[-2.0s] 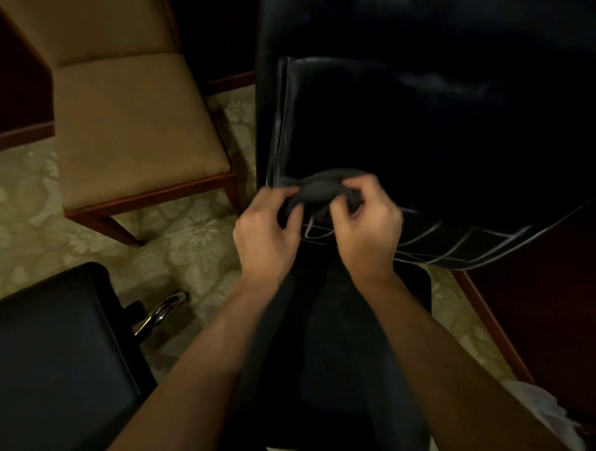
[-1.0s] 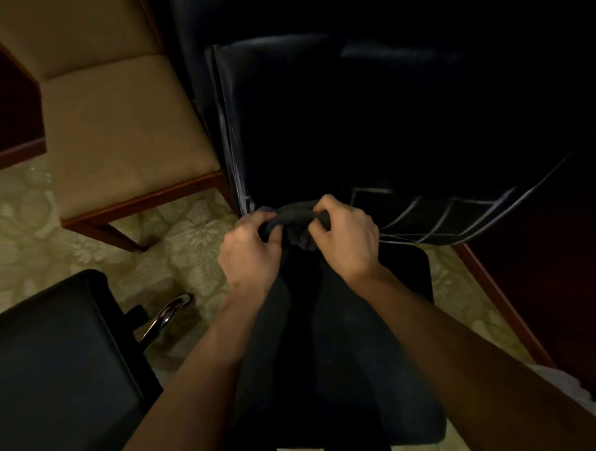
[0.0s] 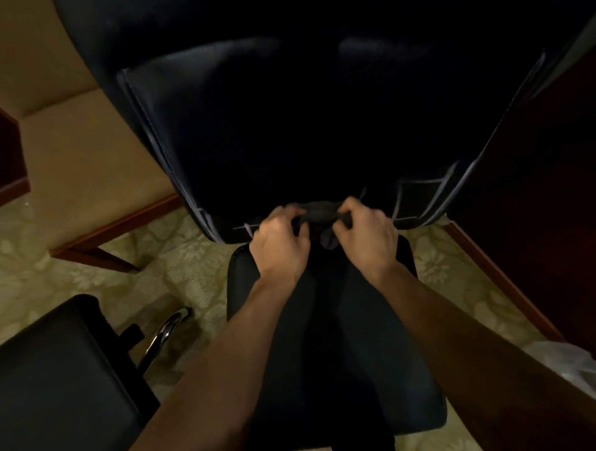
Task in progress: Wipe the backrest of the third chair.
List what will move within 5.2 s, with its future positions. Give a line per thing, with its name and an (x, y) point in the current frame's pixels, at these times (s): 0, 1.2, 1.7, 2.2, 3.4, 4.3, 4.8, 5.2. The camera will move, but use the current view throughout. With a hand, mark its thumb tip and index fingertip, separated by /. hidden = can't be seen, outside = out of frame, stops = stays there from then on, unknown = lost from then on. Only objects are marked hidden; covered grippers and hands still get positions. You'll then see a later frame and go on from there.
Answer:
dark gray cloth: (321, 217) (421, 177) (434, 180) (426, 195) (345, 105) (247, 224) (253, 211) (263, 212)
left hand: (304, 220)/(303, 209) (395, 183)/(392, 168) (409, 186)/(406, 170) (415, 191)/(411, 178) (312, 126)/(308, 106) (230, 237)/(229, 225) (236, 225)/(233, 212) (248, 223)/(245, 211)
right hand: (338, 219)/(341, 210) (440, 184)/(444, 174) (450, 189)/(455, 178) (437, 200)/(444, 191) (374, 103)/(375, 86) (264, 221)/(266, 211) (270, 214)/(274, 204) (277, 212)/(281, 204)

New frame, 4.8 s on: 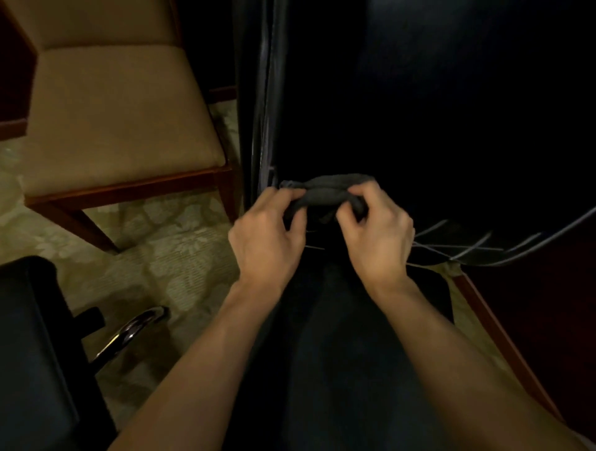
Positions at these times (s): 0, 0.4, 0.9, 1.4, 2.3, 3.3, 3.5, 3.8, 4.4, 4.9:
dark gray cloth: (324, 194) (333, 199) (308, 219) (321, 229) (317, 214) (356, 174) (337, 219) (376, 183) (391, 181) (326, 205)
left hand: (300, 206)/(299, 189) (310, 209)/(310, 194) (288, 223)/(290, 211) (299, 236)/(298, 224) (294, 223)/(295, 211) (333, 182)/(334, 161) (318, 228)/(321, 211) (347, 194)/(347, 173) (365, 190)/(369, 167) (300, 217)/(298, 198)
right hand: (345, 202)/(351, 192) (352, 202)/(358, 194) (328, 222)/(332, 216) (346, 233)/(348, 221) (331, 228)/(335, 211) (381, 175)/(388, 155) (356, 227)/(360, 212) (401, 191)/(410, 174) (415, 187)/(424, 174) (353, 211)/(359, 197)

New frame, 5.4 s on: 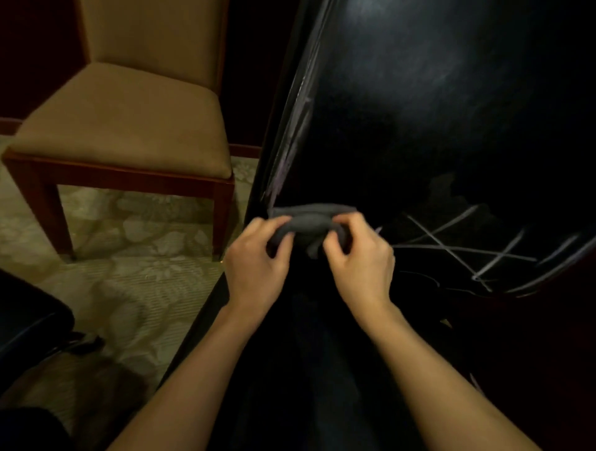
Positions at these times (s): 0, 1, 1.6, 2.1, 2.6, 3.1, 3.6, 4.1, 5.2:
dark gray cloth: (310, 225) (305, 254) (285, 243) (273, 242) (275, 243) (337, 222) (321, 254) (334, 253) (369, 282)
left hand: (287, 232)/(286, 216) (287, 249)/(286, 238) (273, 237)/(270, 225) (259, 237)/(257, 226) (260, 239)/(258, 228) (317, 224)/(318, 208) (311, 246)/(313, 237) (317, 256)/(318, 243) (345, 278)/(348, 273)
right hand: (331, 231)/(336, 221) (322, 257)/(326, 248) (297, 251)/(302, 238) (287, 250)/(290, 237) (290, 253)/(294, 241) (351, 239)/(360, 222) (335, 259)/(336, 249) (351, 264)/(354, 250) (390, 285)/(414, 248)

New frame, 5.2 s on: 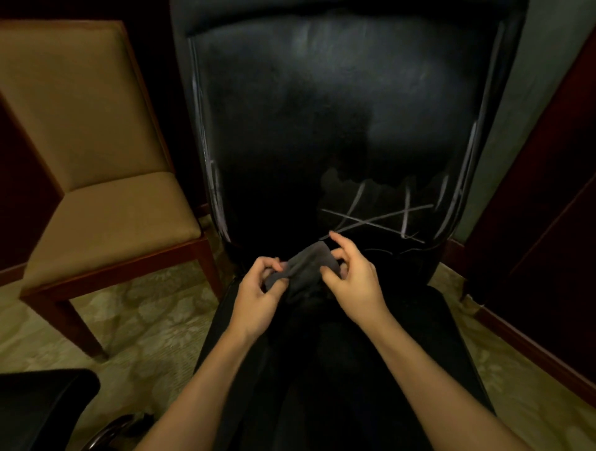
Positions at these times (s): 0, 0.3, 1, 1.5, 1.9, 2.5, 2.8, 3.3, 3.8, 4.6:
dark gray cloth: (304, 272) (304, 280) (315, 270) (323, 224) (321, 205) (322, 216) (323, 201) (324, 208) (339, 182) (318, 270)
left hand: (286, 278)/(283, 273) (284, 263)/(287, 262) (309, 254)/(302, 251) (305, 209)/(308, 210) (311, 198)/(301, 208) (310, 210)/(303, 213) (312, 198)/(297, 173) (312, 213)/(308, 192) (327, 188)/(322, 179) (306, 277)/(305, 271)
right hand: (322, 268)/(330, 232) (326, 260)/(329, 250) (326, 265)/(330, 261) (337, 206)/(345, 214) (329, 197)/(339, 205) (335, 209)/(342, 206) (331, 206)/(344, 185) (337, 212)/(340, 205) (356, 186)/(361, 176) (331, 279)/(333, 273)

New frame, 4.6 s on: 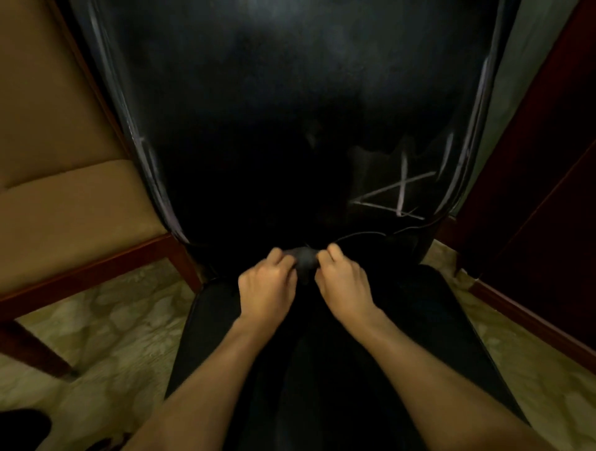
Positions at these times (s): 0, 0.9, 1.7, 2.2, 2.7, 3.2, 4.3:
dark gray cloth: (304, 261) (321, 232) (322, 183) (329, 211) (360, 187) (376, 145) (398, 176)
left hand: (291, 271)/(290, 265) (302, 240)/(301, 233) (302, 193)/(303, 183) (314, 215)/(319, 203) (345, 198)/(354, 178) (357, 153)/(363, 131) (373, 193)/(379, 180)
right hand: (320, 271)/(322, 264) (330, 237)/(337, 229) (336, 185)/(336, 171) (340, 222)/(347, 211) (372, 201)/(381, 191) (390, 155)/(400, 140) (417, 190)/(420, 172)

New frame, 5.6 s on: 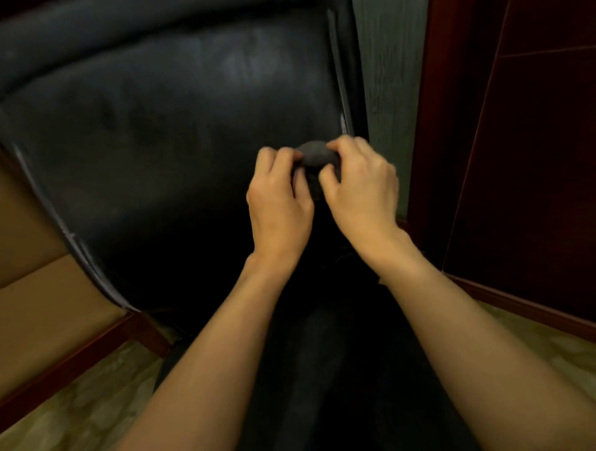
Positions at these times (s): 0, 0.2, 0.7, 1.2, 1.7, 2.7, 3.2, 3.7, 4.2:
dark gray cloth: (316, 160) (322, 230) (329, 324) (347, 306) (331, 281) (343, 263) (334, 255) (333, 271) (267, 296)
left hand: (293, 173)/(296, 164) (304, 238)/(310, 230) (318, 311)/(315, 304) (329, 300)/(339, 303) (315, 275)/(317, 286) (324, 251)/(331, 257) (314, 234)/(319, 242) (316, 265)/(316, 266) (230, 273)/(218, 270)
right hand: (330, 165)/(335, 149) (330, 239)/(337, 224) (338, 328)/(340, 306) (352, 283)/(351, 287) (335, 268)/(335, 269) (358, 246)/(353, 248) (350, 238)/(347, 245) (350, 257)/(352, 265) (273, 288)/(272, 281)

